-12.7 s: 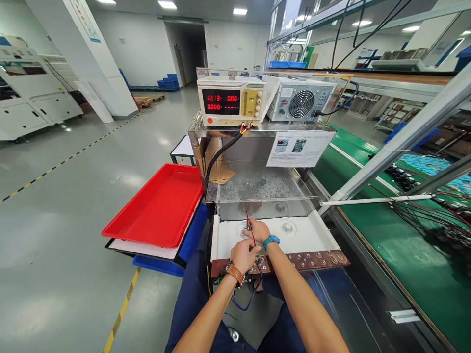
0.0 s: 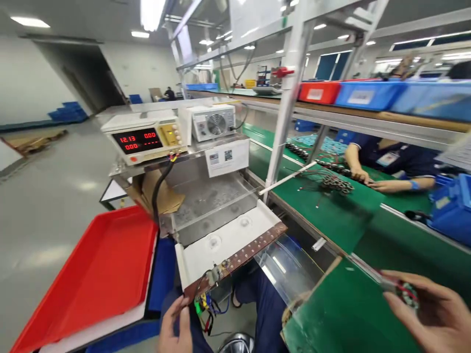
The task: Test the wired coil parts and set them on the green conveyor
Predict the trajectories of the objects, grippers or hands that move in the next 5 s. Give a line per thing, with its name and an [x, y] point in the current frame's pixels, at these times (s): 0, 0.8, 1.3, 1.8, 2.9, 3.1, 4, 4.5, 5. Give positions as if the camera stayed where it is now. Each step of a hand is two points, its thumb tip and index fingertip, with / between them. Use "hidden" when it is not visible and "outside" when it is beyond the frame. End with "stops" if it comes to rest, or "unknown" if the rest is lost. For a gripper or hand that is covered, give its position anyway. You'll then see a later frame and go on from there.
left hand: [186, 308]/[183, 299] [211, 308]/[217, 318] [212, 263]/[217, 267] [220, 252]/[219, 260] [220, 254]/[221, 262] stops

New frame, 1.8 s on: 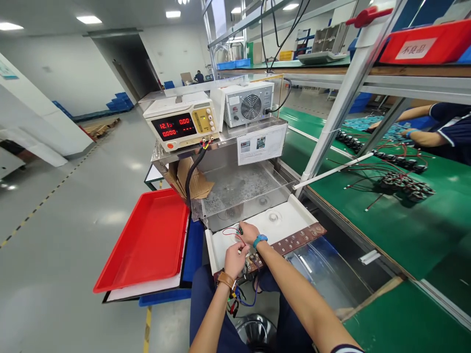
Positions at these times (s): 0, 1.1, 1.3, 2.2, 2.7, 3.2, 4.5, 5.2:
small coil part with red and black wires: [240, 230] [239, 230] [239, 231] [239, 230] [239, 231] [238, 231] [239, 231] [400, 210]
left hand: [249, 246]/[247, 253] [249, 247]/[249, 254] [249, 247]/[249, 255] [249, 248]/[249, 254] [250, 248]/[250, 255] [249, 249]/[249, 255] [248, 247]/[248, 254] [247, 240]/[244, 239]
right hand: [237, 235]/[239, 228] [237, 235]/[241, 228] [237, 235]/[241, 228] [237, 236]/[240, 228] [237, 236]/[240, 229] [237, 236]/[239, 229] [237, 235]/[239, 228] [389, 206]/[401, 209]

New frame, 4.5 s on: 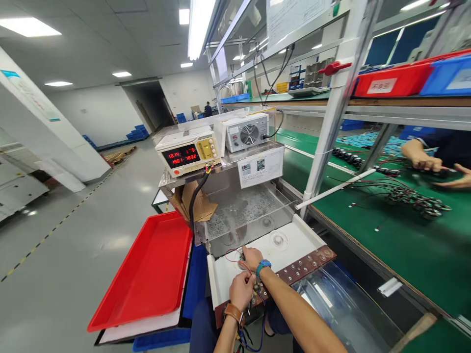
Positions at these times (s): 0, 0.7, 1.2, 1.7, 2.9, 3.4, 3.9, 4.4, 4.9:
small coil part with red and black wires: [242, 256] [412, 229] hidden hidden hidden hidden hidden hidden hidden
small coil part with red and black wires: hidden outside outside outside [241, 257] [244, 256] [245, 255] [244, 256] [241, 257]
left hand: [252, 274]/[252, 283] [250, 266]/[247, 265] unknown
right hand: [240, 260]/[242, 252] [399, 224]/[413, 226] outside outside [239, 264]/[245, 254] stops

